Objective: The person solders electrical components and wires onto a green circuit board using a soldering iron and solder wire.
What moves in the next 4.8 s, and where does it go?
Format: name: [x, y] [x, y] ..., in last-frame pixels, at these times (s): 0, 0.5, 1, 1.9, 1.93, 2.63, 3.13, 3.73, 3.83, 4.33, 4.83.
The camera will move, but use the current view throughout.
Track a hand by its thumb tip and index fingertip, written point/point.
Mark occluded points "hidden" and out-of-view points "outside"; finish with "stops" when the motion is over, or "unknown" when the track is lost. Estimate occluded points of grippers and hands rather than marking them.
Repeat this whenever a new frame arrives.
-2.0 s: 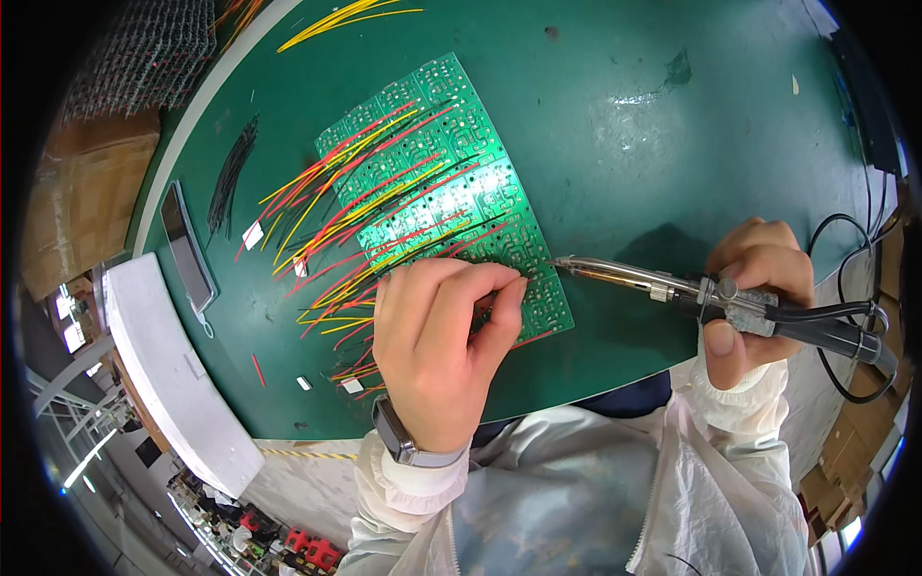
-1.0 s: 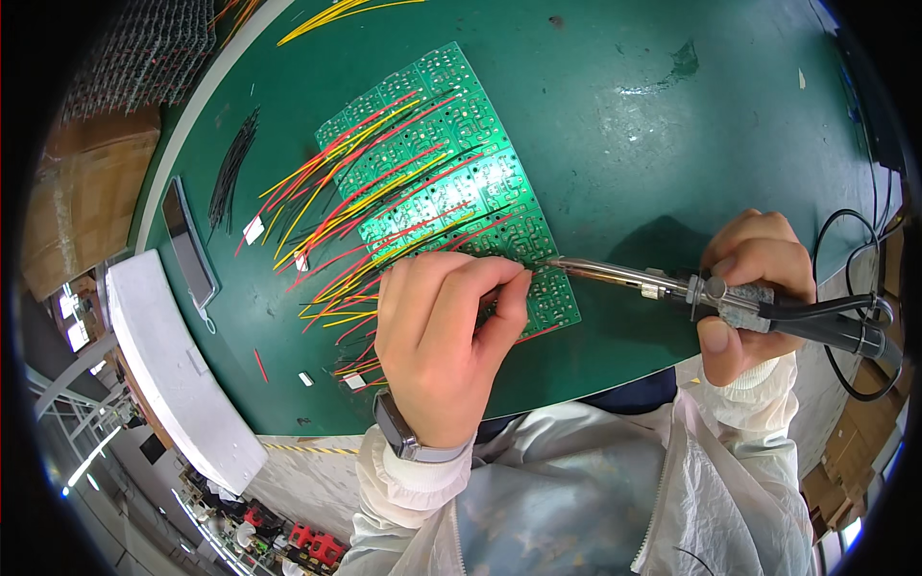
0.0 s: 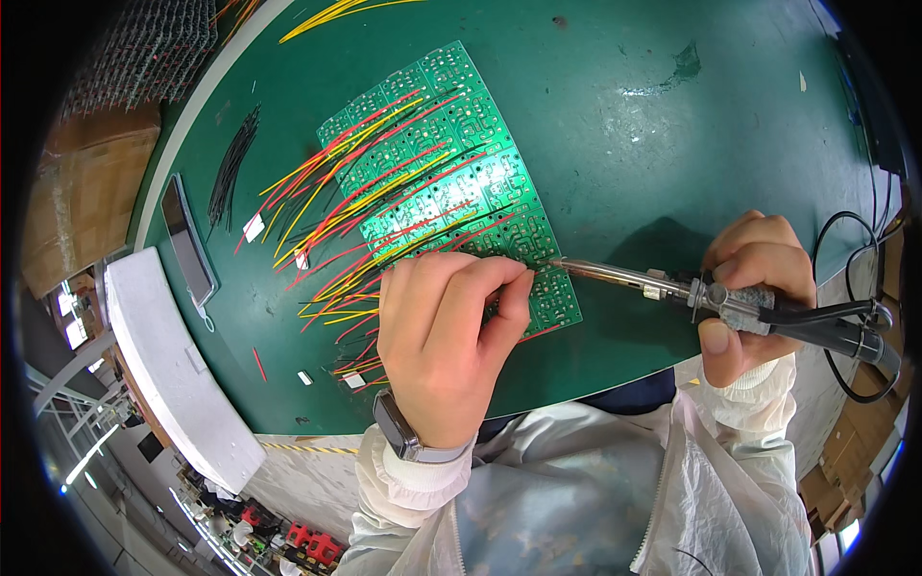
soldering iron with solder feeder: [712, 298] [712, 298] [711, 302] [707, 318] [707, 318] [706, 326] [716, 324] [744, 287] [746, 283] [751, 276] [765, 258]
black wire: hidden hidden hidden [536, 267] [536, 267] [539, 268] [541, 268] [539, 267] [532, 268] [497, 271] [461, 274]
right hand: [687, 328]/[728, 270] [688, 329]/[729, 271] [689, 330]/[727, 275] [682, 342]/[724, 291] [681, 342]/[724, 290] [672, 352]/[719, 299] [686, 346]/[730, 300] [726, 325]/[771, 263] [728, 321]/[772, 260] [736, 305]/[776, 249] [754, 286]/[787, 239]

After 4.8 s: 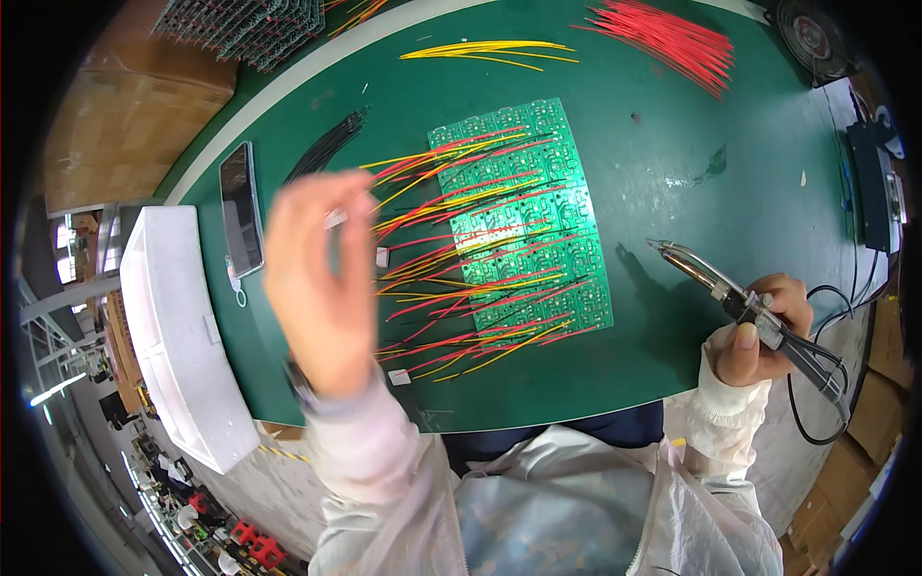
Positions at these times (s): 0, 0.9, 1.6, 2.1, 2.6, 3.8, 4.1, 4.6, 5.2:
soldering iron with solder feeder: [749, 310] [747, 314] [725, 356] [718, 361] [711, 360] [710, 361] [709, 359] [709, 357] [707, 367]
black wire: hidden [448, 248] [576, 332] [582, 330] [583, 327] [589, 326] stops
left hand: [383, 212]/[369, 181] [412, 263]/[418, 240] [551, 330]/[561, 322] [550, 326]/[561, 319] [551, 335]/[563, 320] [554, 326]/[563, 316] [555, 326]/[564, 317] [552, 327]/[565, 315] [556, 330]/[572, 317]
right hand: [740, 327]/[768, 297] [726, 326]/[758, 300] [711, 380]/[744, 337] [702, 392]/[740, 343] [695, 391]/[730, 343] [693, 391]/[730, 345] [693, 390]/[729, 343] [691, 389]/[728, 342] [687, 393]/[725, 353]

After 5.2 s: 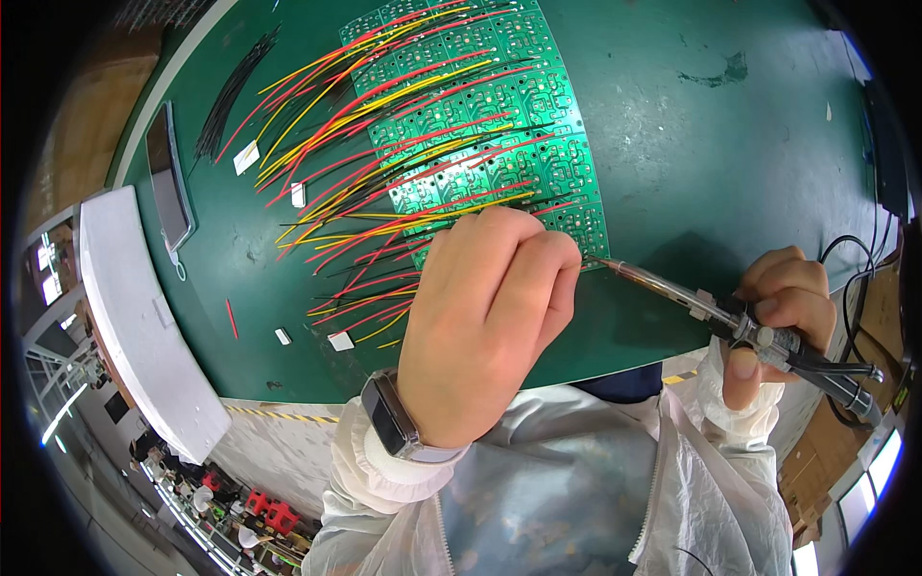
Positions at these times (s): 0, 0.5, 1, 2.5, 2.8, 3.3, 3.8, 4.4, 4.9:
soldering iron with solder feeder: [740, 328] [738, 331] [740, 331] [778, 288] [774, 285] [757, 272] [754, 267] [811, 196] [814, 185]
green circuit board panel: [480, 141] [480, 141] [480, 141] [476, 131] [479, 131] [475, 133] [473, 174] [475, 184] [475, 184]
black wire: [585, 259] [585, 258] [585, 260] [507, 273] [507, 273] hidden hidden hidden hidden
left hand: [536, 269]/[558, 252] [537, 268]/[557, 250] [539, 265]/[559, 247] [429, 310]/[418, 298] [423, 304]/[396, 285] [434, 302]/[406, 272] [437, 339]/[405, 314] [420, 25]/outside outside
right hand: [714, 363]/[763, 312] [713, 362]/[762, 317] [711, 369]/[766, 316] [770, 314]/[796, 272] [761, 308]/[793, 272] [733, 294]/[775, 264] [729, 278]/[778, 251] [795, 213]/[820, 182] [803, 208]/[818, 170]

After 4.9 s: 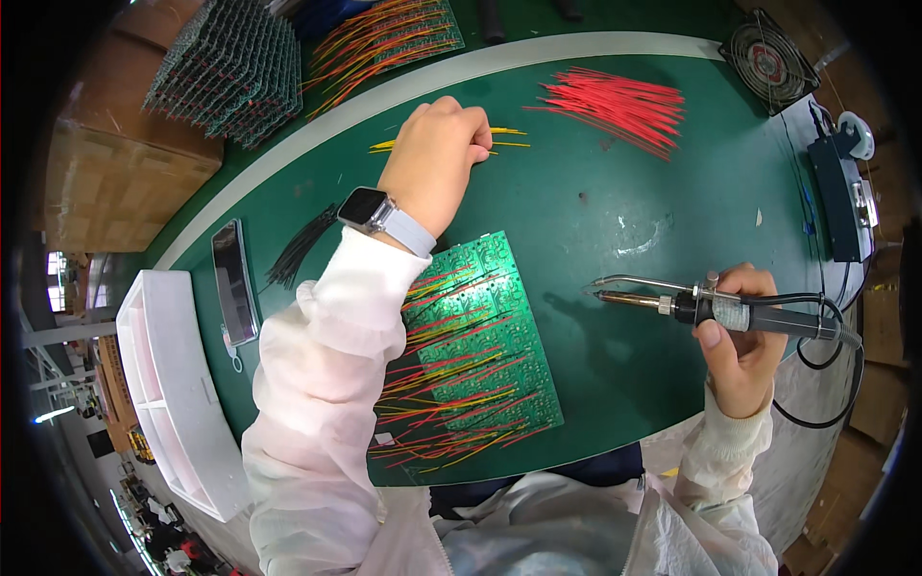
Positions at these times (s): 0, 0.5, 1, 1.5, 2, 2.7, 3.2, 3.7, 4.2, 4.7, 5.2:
soldering iron with solder feeder: [709, 308] [677, 294] [644, 277] [638, 296] [636, 300] [631, 301] [631, 301] [630, 301] [625, 307] [638, 303] [636, 302]
yellow wire: [487, 153] [477, 263] [474, 272] [501, 268] [503, 268] [503, 266] [504, 266] [505, 266] [505, 266] [506, 265] [479, 272]
left hand: [482, 151]/[478, 142] [454, 261]/[452, 253] [481, 266]/[479, 257] [484, 282]/[480, 273] stops
right hand: [697, 329]/[715, 295] [663, 308]/[682, 275] [627, 292]/[652, 265] [619, 317]/[658, 275] [616, 321]/[656, 277] [611, 325]/[650, 278] [610, 325]/[650, 280] [609, 324]/[648, 282] [603, 328]/[644, 288] [617, 327]/[660, 287] [618, 322]/[658, 287]

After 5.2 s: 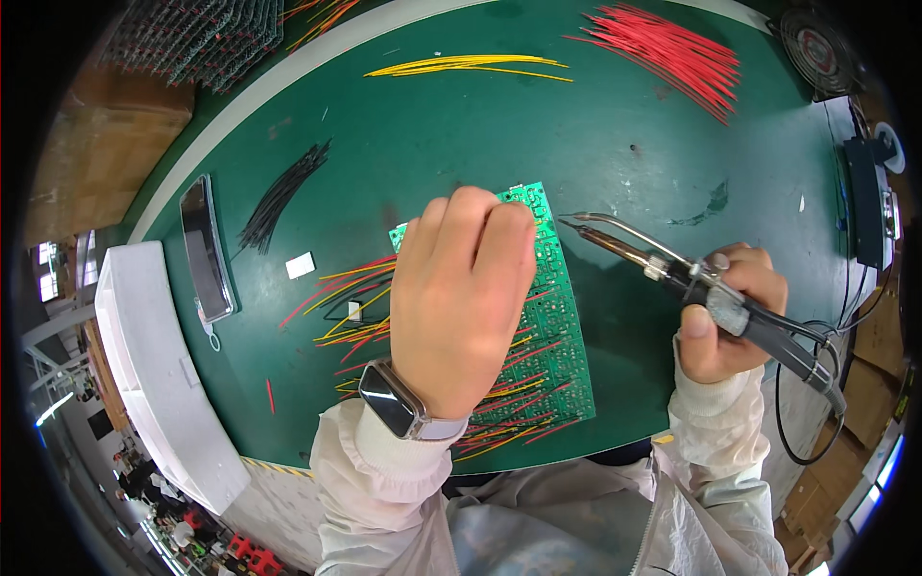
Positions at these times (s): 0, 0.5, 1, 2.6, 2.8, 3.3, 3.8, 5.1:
soldering iron with solder feeder: [697, 287] [739, 306] [737, 298] [742, 291] [733, 282] [724, 309] [708, 357] [697, 345]
yellow wire: [506, 232] [472, 240] stops
yellow wire: [498, 71] [498, 71] [539, 67] [523, 272] [531, 278] [550, 276] stops
left hand: [509, 240]/[516, 222] [479, 150]/[484, 123] [524, 65]/[519, 61] [497, 295]/[500, 277] [501, 290]/[506, 281] [518, 291]/[524, 283] [511, 284]/[519, 280] [513, 285]/[517, 277]
right hand: [675, 308]/[722, 272] [717, 326]/[755, 298] [715, 322]/[767, 292] [716, 324]/[765, 287] [702, 299]/[758, 281] [692, 323]/[750, 301] [672, 383]/[740, 347] [663, 381]/[729, 329]

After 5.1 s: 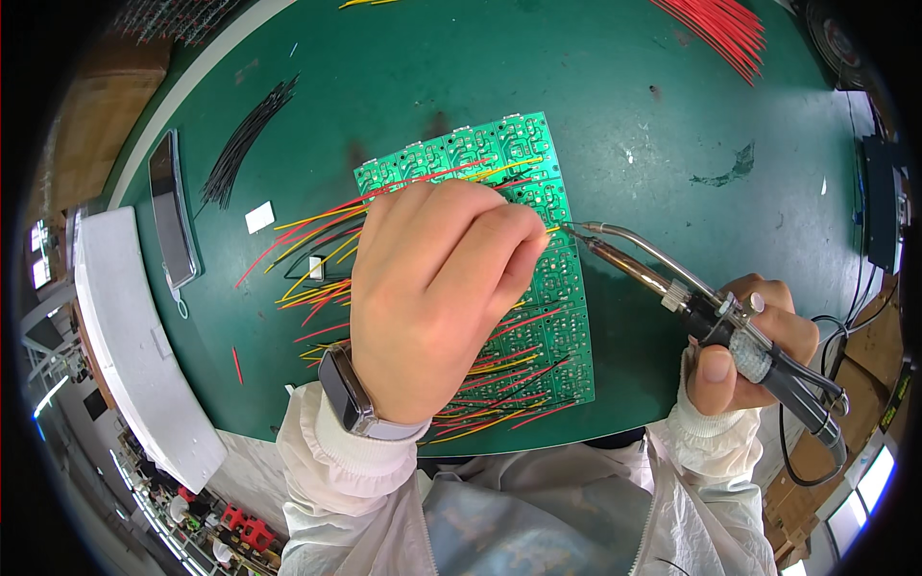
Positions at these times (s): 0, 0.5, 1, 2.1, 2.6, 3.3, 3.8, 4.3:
soldering iron with solder feeder: [720, 325] [720, 324] [714, 326] [720, 328] [729, 327] [736, 336] [716, 375] [715, 381]
yellow wire: [552, 230] [553, 229] [554, 227] [554, 227] [459, 255] stops
yellow wire: hidden hidden hidden hidden hidden outside [558, 297] [560, 290]
right hand: [679, 366]/[754, 311] [674, 366]/[752, 314] [667, 368]/[746, 317] [680, 372]/[758, 327] [696, 355]/[759, 320] [701, 360]/[760, 323] [682, 397]/[743, 361] [678, 410]/[745, 364]

